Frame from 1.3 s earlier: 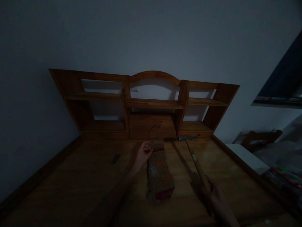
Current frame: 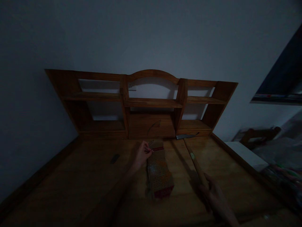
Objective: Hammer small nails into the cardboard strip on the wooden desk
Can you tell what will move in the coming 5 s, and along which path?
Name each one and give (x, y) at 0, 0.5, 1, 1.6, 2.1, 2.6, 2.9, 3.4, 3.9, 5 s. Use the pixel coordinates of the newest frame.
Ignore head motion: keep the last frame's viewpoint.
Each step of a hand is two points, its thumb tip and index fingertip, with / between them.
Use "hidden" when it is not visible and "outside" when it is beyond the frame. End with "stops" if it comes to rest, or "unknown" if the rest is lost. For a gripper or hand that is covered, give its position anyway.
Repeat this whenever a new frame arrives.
wooden-handled hammer: (194, 160) (190, 156) (176, 155) (176, 154) (174, 156) (174, 156) (173, 158) (172, 160) (191, 162) (192, 161)
right hand: (200, 183)/(200, 175) (203, 186)/(202, 173) (195, 178)/(191, 169) (195, 181)/(189, 168) (193, 182)/(187, 169) (194, 183)/(188, 168) (193, 185)/(187, 169) (192, 189)/(186, 174) (185, 194)/(185, 185) (185, 183)/(185, 183)

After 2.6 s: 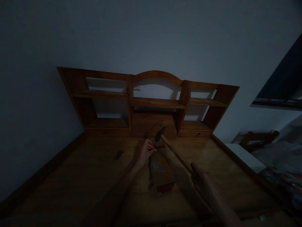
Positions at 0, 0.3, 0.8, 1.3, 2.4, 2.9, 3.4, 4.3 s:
wooden-handled hammer: (177, 154) (176, 156) (174, 158) (193, 159) (194, 159) (192, 160) (191, 159) (185, 159)
right hand: (196, 180)/(190, 165) (194, 181)/(189, 167) (193, 185)/(187, 171) (187, 189)/(187, 181) (187, 179)/(187, 180) (186, 180)/(186, 180) (185, 179)/(185, 180) (183, 182)/(181, 179)

